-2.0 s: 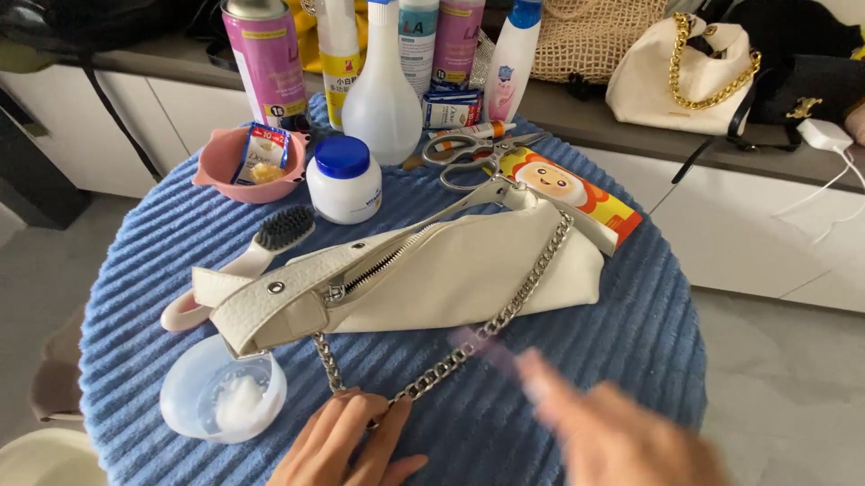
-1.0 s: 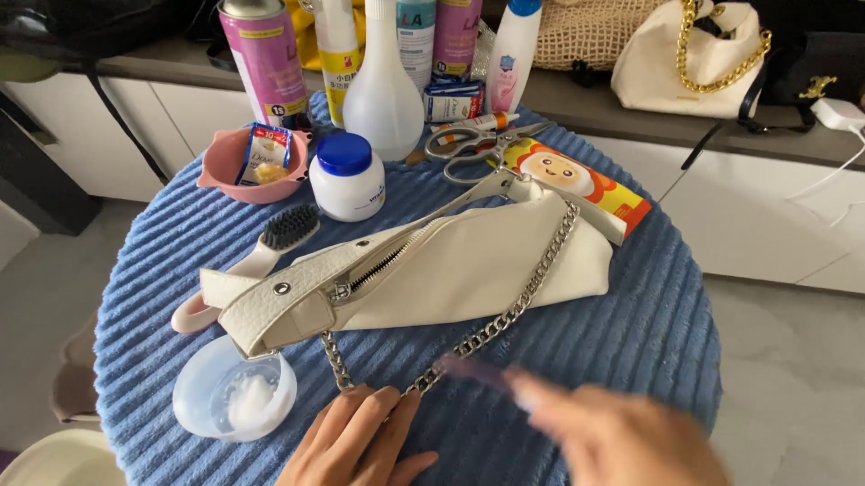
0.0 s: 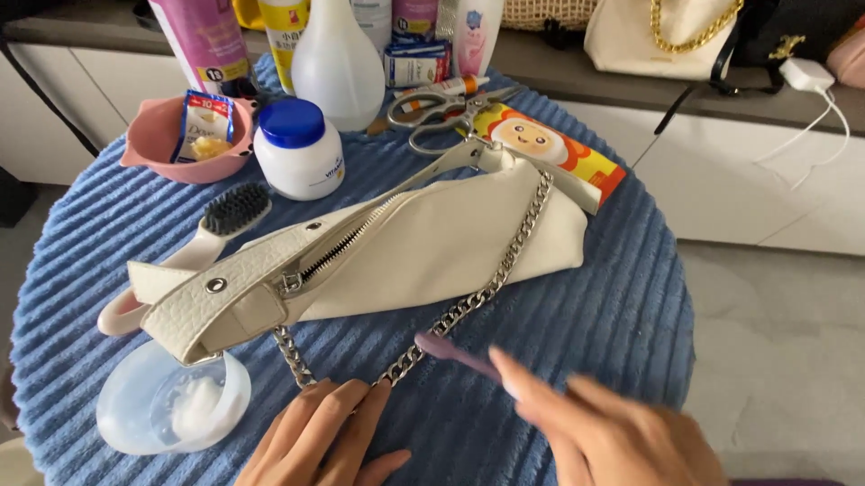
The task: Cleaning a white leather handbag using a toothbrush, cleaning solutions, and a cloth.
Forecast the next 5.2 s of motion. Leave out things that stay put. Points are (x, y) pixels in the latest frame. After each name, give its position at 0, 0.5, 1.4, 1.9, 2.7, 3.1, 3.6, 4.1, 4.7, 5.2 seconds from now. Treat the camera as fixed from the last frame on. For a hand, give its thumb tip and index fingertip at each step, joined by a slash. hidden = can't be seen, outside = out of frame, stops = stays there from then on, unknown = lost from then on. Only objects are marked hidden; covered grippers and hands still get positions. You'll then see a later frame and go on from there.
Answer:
purple toothbrush: (500, 377) (552, 325) (528, 352) (497, 376) (568, 267) (597, 215) (476, 306) (288, 459) (312, 430) (639, 231)
translucent plastic cup of white paste: (174, 397) (174, 397) (174, 397) (174, 397) (174, 397) (174, 397) (174, 397) (180, 484) (224, 445) (207, 397)
left hand: (407, 446)/(382, 388) (408, 448)/(384, 388) (408, 456)/(384, 386) (409, 452)/(384, 382) (401, 439)/(374, 381) (380, 419)/(357, 388) (96, 450)/(11, 387) outside/(143, 456) (246, 477)/(178, 420) unknown
right hand: (566, 409)/(505, 341) (586, 373)/(539, 315) (574, 409)/(517, 341) (548, 412)/(503, 340) (606, 314)/(563, 273) (633, 254)/(593, 219) (528, 356)/(473, 302) (387, 413)/(255, 437) (404, 441)/(306, 423) (655, 263)/(638, 233)

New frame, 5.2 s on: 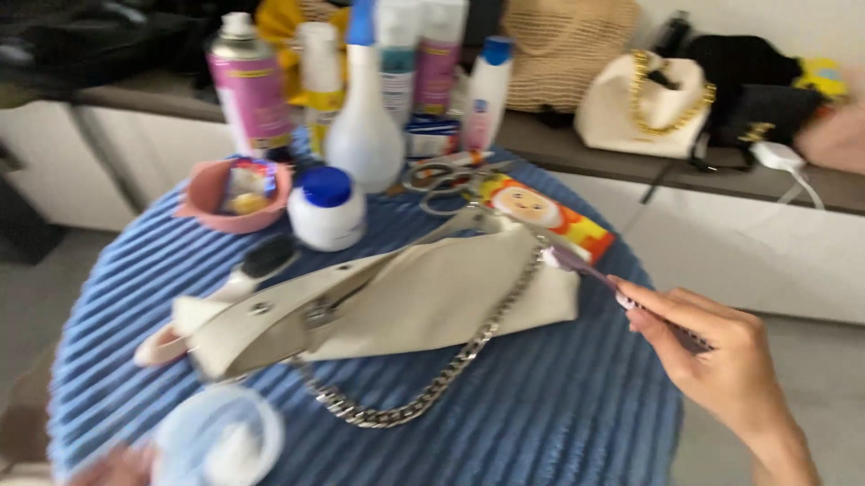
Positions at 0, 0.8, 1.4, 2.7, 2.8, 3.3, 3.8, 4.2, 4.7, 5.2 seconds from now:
purple toothbrush: (615, 288) (620, 264) (594, 284) (638, 216) (593, 241) (521, 262) (487, 255) (498, 277) (478, 276) (495, 294)
right hand: (630, 316)/(614, 289) (636, 302)/(613, 271) (623, 302)/(595, 277) (652, 255)/(648, 213) (609, 281)/(601, 238) (531, 326)/(521, 256) (490, 321)/(496, 231) (531, 369)/(499, 270) (502, 393)/(471, 262) (524, 411)/(495, 278)

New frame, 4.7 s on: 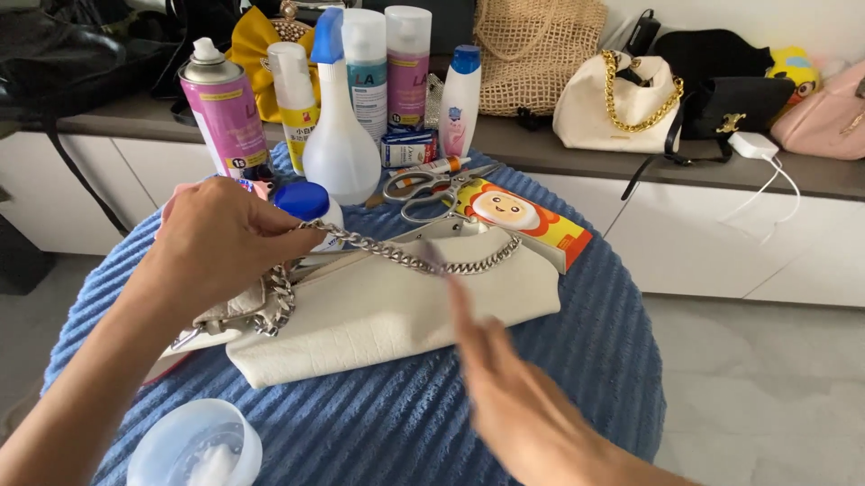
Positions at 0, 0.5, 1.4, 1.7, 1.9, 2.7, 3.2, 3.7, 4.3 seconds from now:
purple toothbrush: (453, 286) (471, 303) (549, 319) (545, 329) (572, 279) (490, 275) (444, 274) (522, 259) (540, 250)
left hand: (316, 233)/(269, 269) (310, 246)/(306, 254) (303, 262)/(298, 280) (303, 267)/(308, 273) (304, 267)/(304, 272) (329, 241)/(337, 291) (315, 273)/(343, 346) (300, 303)/(325, 370) (296, 308)/(322, 373)
right hand: (482, 401)/(445, 272) (503, 419)/(470, 286) (603, 352)/(562, 290) (602, 369)/(556, 312) (599, 323)/(572, 263) (516, 337)/(501, 260) (493, 357)/(450, 257) (551, 333)/(514, 247) (567, 326)/(536, 242)

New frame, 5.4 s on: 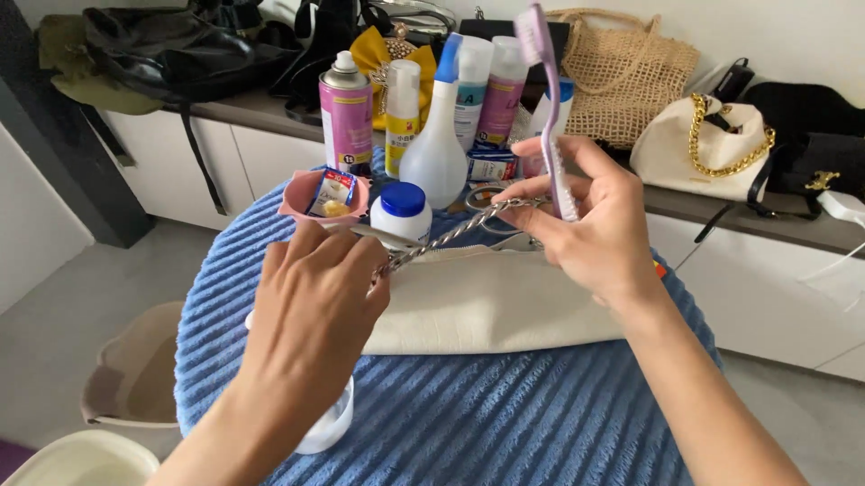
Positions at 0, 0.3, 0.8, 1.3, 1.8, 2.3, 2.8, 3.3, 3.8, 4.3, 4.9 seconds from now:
purple toothbrush: (550, 124) (514, 171) (465, 283) (460, 301) (462, 314) (454, 284) (492, 299) (446, 278) (442, 297) (534, 335) (526, 375)
white leather handbag with silver chain: (466, 300) (465, 297) (472, 297) (477, 295) (472, 293) (458, 298) (458, 285) (463, 290) (440, 286) (450, 283) (462, 291)
left hand: (380, 281)/(372, 278) (375, 265)/(372, 250) (369, 275)/(373, 260) (367, 290)/(363, 283) (358, 294)/(365, 278) (353, 277)/(359, 272) (348, 275)/(362, 259) (353, 289)/(360, 280) (358, 287)/(358, 280) (347, 283)/(355, 280) (354, 301)/(364, 286)
right hand: (497, 209)/(516, 156) (494, 237)/(501, 190) (509, 344)/(470, 272) (488, 380)/(454, 288) (521, 318)/(461, 298) (503, 280)/(469, 295) (514, 273)/(510, 298) (464, 268)/(493, 278) (454, 280)/(470, 298) (536, 327)/(559, 340) (565, 406)/(505, 362)

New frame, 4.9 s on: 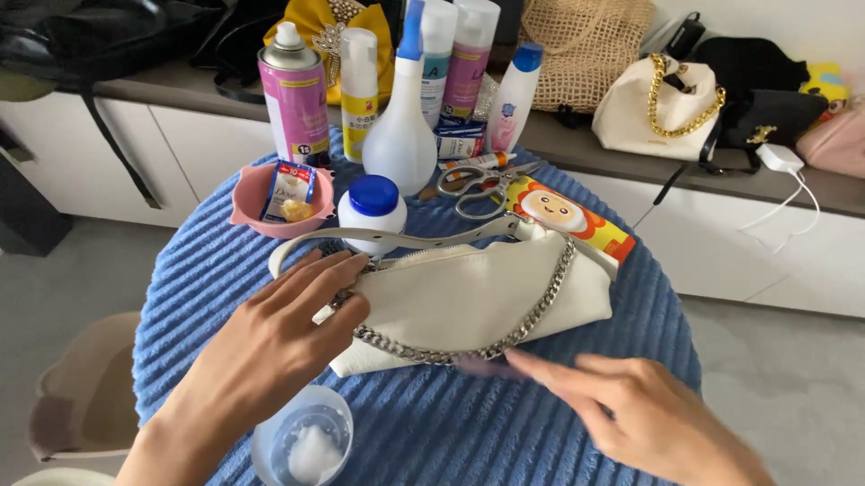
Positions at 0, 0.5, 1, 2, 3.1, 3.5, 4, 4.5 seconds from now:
purple toothbrush: (524, 370) (555, 358) (578, 342) (639, 277) (531, 383) (501, 366) (611, 315) (414, 413)
left hand: (344, 323)/(354, 308) (337, 328)/(354, 314) (330, 329)/(354, 316) (336, 346)/(352, 317) (365, 340)/(363, 325) (360, 343)/(354, 329) (361, 342)/(356, 327) outside/(262, 385)
right hand: (563, 395)/(503, 359) (592, 376)/(532, 349) (616, 361)/(559, 339) (656, 311)/(629, 280) (584, 410)/(539, 354) (554, 400)/(500, 348) (636, 350)/(607, 306) (468, 484)/(421, 405)

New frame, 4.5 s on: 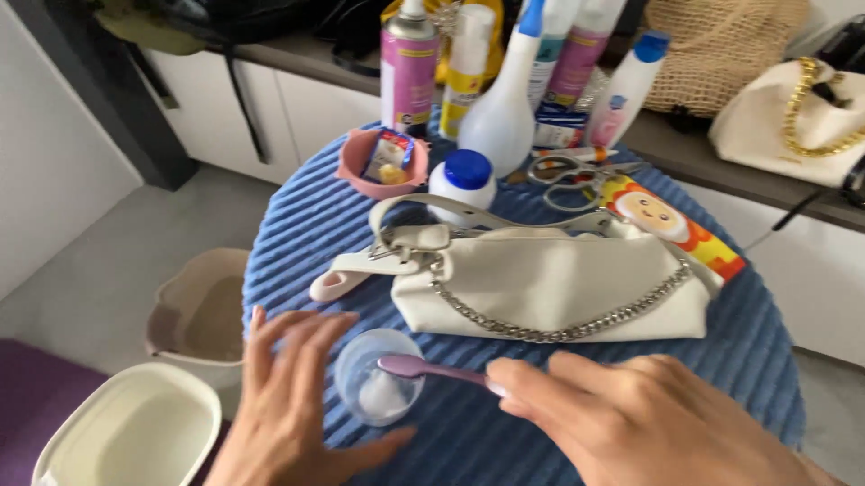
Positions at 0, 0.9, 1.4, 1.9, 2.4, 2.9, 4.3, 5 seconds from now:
purple toothbrush: (484, 381) (455, 429) (584, 360) (609, 350) (577, 337) (580, 330) (545, 313) (599, 333)
translucent plastic cup of white paste: (380, 377) (400, 392) (390, 365) stops
left hand: (409, 438)/(354, 321) (408, 430)/(400, 364) (391, 415)/(320, 283) (409, 297)/(448, 290) (426, 295)/(415, 314) (445, 323)/(464, 294) (426, 280)/(423, 283) (448, 312)/(446, 323)
right hand: (528, 461)/(491, 375) outside/(469, 423) (603, 388)/(584, 351) (625, 375)/(605, 347) (601, 352)/(576, 333) (598, 349)/(580, 327) (573, 320)/(541, 314) (609, 342)/(590, 332)

